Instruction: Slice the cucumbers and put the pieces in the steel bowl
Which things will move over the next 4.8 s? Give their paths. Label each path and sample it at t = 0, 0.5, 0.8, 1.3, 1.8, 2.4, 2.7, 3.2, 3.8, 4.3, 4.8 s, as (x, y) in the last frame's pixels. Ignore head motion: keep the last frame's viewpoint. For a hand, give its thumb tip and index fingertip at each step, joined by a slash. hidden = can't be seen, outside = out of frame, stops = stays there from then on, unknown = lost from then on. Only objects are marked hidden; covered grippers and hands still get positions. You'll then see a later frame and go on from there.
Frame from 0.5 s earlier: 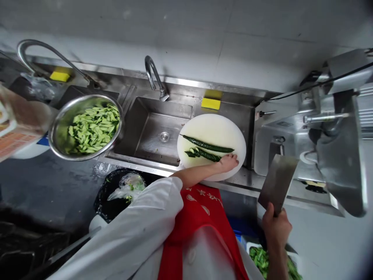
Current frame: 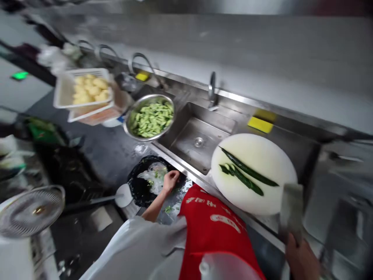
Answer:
steel cleaver: (291, 213) (282, 198) (284, 199) (287, 197) (278, 197) (286, 199) (279, 165) (273, 159) (261, 150) (251, 146) (243, 139)
long dark green cucumber half: (248, 170) (248, 170) (245, 166) (251, 155) (252, 155) (253, 156) (249, 154) (248, 156) (244, 154) (242, 154) (241, 154)
left hand: (179, 171)/(179, 174) (217, 161)/(221, 160) (254, 176)/(257, 173) (264, 167)/(265, 163) (263, 167)/(264, 163) unknown
right hand: (288, 232)/(286, 237) (281, 220)/(281, 224) (283, 222)/(283, 225) (290, 223)/(290, 227) (284, 228)/(282, 231) (286, 227)/(284, 230) (281, 189)/(281, 192) (277, 182)/(277, 184) (266, 171)/(267, 174) (256, 164)/(257, 167) (249, 159)/(250, 162)

